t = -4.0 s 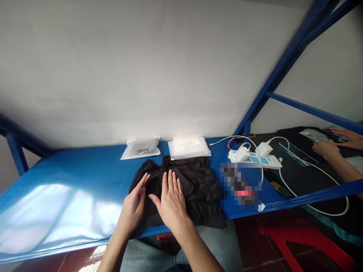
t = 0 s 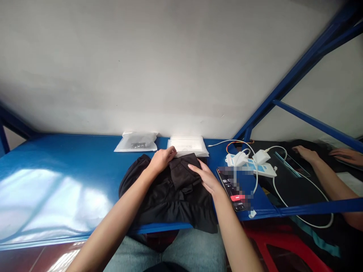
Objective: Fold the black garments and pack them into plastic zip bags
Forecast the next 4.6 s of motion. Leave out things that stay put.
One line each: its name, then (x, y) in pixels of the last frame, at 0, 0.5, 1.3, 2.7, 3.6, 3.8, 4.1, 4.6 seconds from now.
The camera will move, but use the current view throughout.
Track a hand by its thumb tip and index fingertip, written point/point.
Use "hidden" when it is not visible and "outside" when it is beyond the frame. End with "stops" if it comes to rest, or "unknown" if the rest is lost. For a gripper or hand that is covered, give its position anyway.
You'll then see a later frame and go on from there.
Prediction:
black garment: (184, 172) (185, 176) (185, 178) hidden (195, 166) (195, 165) (196, 163) (191, 168)
frosted plastic zip bag: (188, 145) (188, 145) (189, 148) (186, 145) (192, 153) (192, 153) (193, 153) (190, 159)
left hand: (176, 153)/(177, 154) (181, 158)/(182, 158) (181, 154)/(180, 155) (185, 160)/(186, 160) (192, 170)/(193, 169) (192, 171)/(193, 171) (193, 172)/(192, 173) (183, 159)/(182, 149)

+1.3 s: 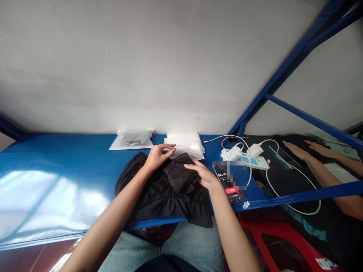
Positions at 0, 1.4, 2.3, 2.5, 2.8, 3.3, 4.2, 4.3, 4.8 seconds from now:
black garment: (180, 173) hidden (190, 161) (191, 160) (191, 158) (186, 164) (191, 163) stops
frosted plastic zip bag: (184, 144) (182, 140) (187, 149) (187, 149) (188, 149) (186, 155) (190, 157) stops
left hand: (177, 150)/(176, 151) (180, 156)/(181, 156) (187, 165)/(188, 164) (187, 166)/(188, 166) (188, 167)/(187, 168) (178, 155)/(178, 145) (180, 165)/(181, 150) (180, 165)/(180, 150) (179, 173)/(183, 152)

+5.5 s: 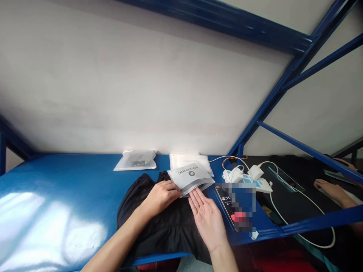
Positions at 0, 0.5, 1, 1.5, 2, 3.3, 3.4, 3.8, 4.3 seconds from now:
frosted plastic zip bag: (191, 178) (191, 180) (191, 182) (189, 181) (191, 183) (141, 153) (139, 154) (138, 157) (141, 158)
left hand: (180, 196)/(182, 197) (178, 196)/(181, 198) (179, 197)/(179, 199) (179, 197)/(180, 199) (173, 196)/(172, 199) (128, 160)/(126, 157) (127, 157)/(126, 154) (132, 162)/(133, 151) (132, 162)/(132, 152)
right hand: (207, 196)/(198, 189) (203, 192)/(196, 185) (180, 198)/(175, 206) (184, 194)/(183, 202) (206, 189)/(206, 196) (157, 159)/(155, 152) (153, 159)/(150, 154) (145, 164)/(147, 151) (159, 164)/(156, 154)

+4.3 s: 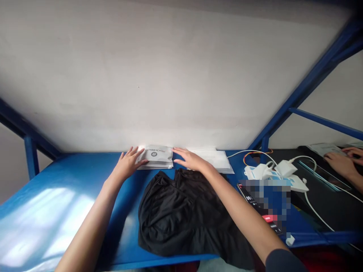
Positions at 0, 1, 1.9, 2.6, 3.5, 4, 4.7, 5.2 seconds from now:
black garment: (184, 213) (190, 211) (191, 213) (191, 218) (190, 228) (190, 231) stops
left hand: (147, 160)/(145, 150) (180, 180)/(176, 176) (179, 193)/(175, 184) (175, 194)/(175, 197) outside/(157, 253) outside/(155, 256) (144, 259)/(156, 251) (154, 260)/(162, 257)
right hand: (174, 161)/(170, 151) (216, 180)/(217, 174) (221, 194)/(220, 182) (228, 196)/(222, 200) outside/(233, 237) (248, 251)/(235, 239) (250, 238)/(237, 228) (249, 240)/(237, 228)

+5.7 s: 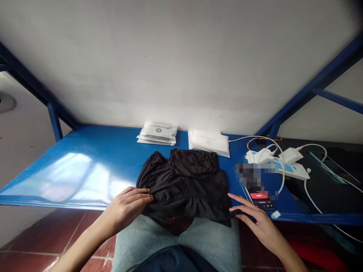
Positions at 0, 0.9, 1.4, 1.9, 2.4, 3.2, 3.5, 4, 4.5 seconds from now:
black garment: (184, 194) (183, 184) (189, 185) (185, 186) (194, 181) (199, 182) (201, 181) stops
left hand: (144, 203)/(154, 200) (153, 178)/(151, 177) (125, 172)/(128, 168) (127, 175)/(132, 172) (129, 174)/(132, 171) (129, 174)/(132, 171) (156, 170)/(160, 164) (167, 174)/(174, 165) (175, 175)/(177, 166)
right hand: (237, 213)/(230, 211) (222, 192)/(217, 189) (159, 181)/(156, 181) (139, 175)/(146, 175) (197, 179)/(193, 187) (173, 179)/(179, 167) (182, 177)/(181, 163) (181, 178)/(180, 176) (225, 186)/(221, 177)

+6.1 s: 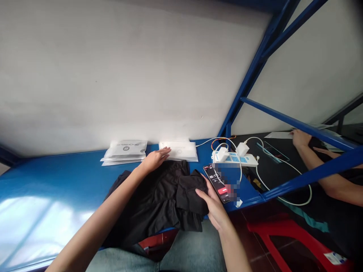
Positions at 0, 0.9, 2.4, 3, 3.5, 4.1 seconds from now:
black garment: (191, 193) (189, 196) (180, 182) (177, 185) (178, 182) (179, 179)
frosted plastic zip bag: (178, 150) hidden (161, 163) (163, 164) stops
right hand: (199, 187)/(201, 173) (196, 189)/(198, 174) (184, 177)/(191, 167) (179, 181)/(179, 170) (171, 187)/(177, 170) (175, 180)/(184, 166)

